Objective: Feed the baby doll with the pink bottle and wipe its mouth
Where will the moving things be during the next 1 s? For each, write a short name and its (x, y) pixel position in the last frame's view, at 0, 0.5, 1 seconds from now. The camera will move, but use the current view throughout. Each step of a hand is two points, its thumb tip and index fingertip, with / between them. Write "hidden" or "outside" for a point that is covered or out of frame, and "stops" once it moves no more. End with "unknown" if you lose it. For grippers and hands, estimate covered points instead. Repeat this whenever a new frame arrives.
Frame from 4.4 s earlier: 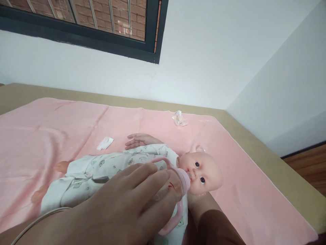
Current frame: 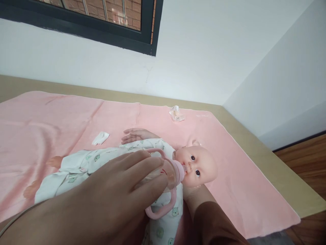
left hand: (149, 190)/(169, 188) (151, 192)/(170, 186) (150, 191)/(172, 180)

